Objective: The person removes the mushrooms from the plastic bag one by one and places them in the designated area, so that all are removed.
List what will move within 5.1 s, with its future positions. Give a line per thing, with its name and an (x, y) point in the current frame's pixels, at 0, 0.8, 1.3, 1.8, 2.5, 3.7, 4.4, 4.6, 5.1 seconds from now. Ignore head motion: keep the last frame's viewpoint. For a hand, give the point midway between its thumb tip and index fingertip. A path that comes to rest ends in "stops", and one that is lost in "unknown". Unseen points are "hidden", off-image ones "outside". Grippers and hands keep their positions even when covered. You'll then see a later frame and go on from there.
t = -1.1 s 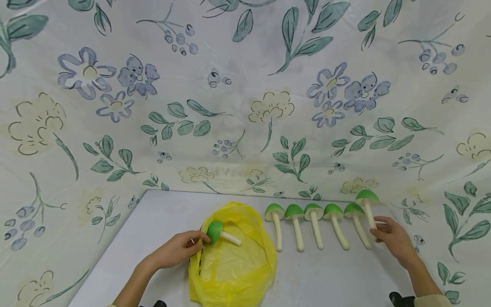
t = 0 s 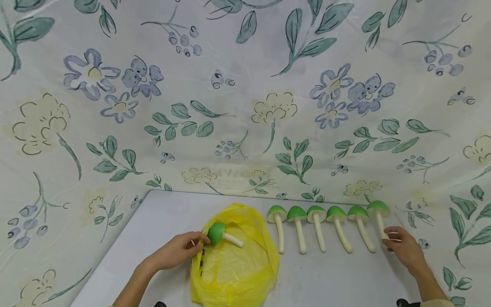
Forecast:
green-capped toy mushroom: (380, 217) (378, 222) (379, 223) (380, 223) (384, 225) (385, 226) (385, 225) (380, 226) (379, 225)
right hand: (370, 233) (368, 239) (367, 239) (368, 238) (368, 238) stops

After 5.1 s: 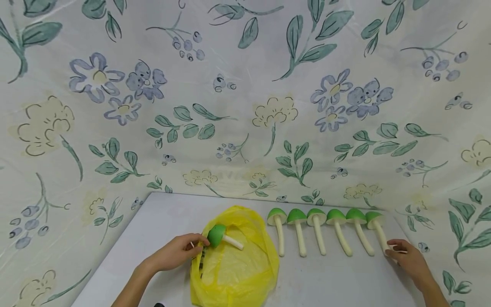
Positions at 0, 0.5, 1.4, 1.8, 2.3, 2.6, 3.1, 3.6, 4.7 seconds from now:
right hand: (371, 244) (371, 243) (324, 225) (293, 225) (263, 230) (246, 235) (230, 238) (222, 239) (224, 244)

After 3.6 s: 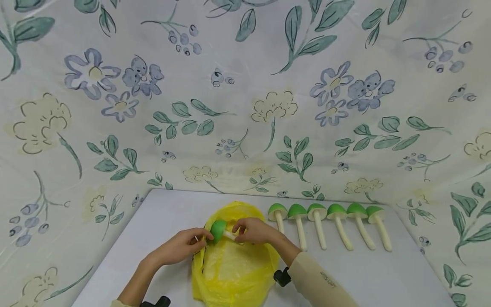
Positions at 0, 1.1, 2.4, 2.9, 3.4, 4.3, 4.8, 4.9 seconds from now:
green-capped toy mushroom: (225, 234) (224, 234) (238, 226) (252, 223) (272, 217) (301, 216) (315, 217) (318, 217)
right hand: (222, 235) (224, 240) (241, 232) (253, 229) (270, 224) (296, 224) (308, 226) (311, 225)

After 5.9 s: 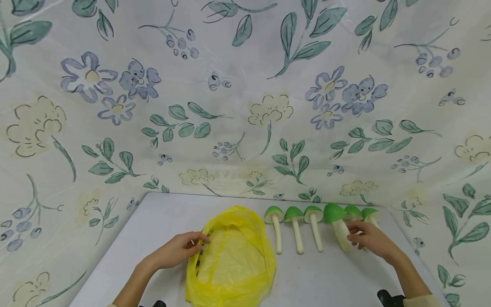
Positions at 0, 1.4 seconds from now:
green-capped toy mushroom: (338, 221) (393, 220)
right hand: (331, 230) (383, 230)

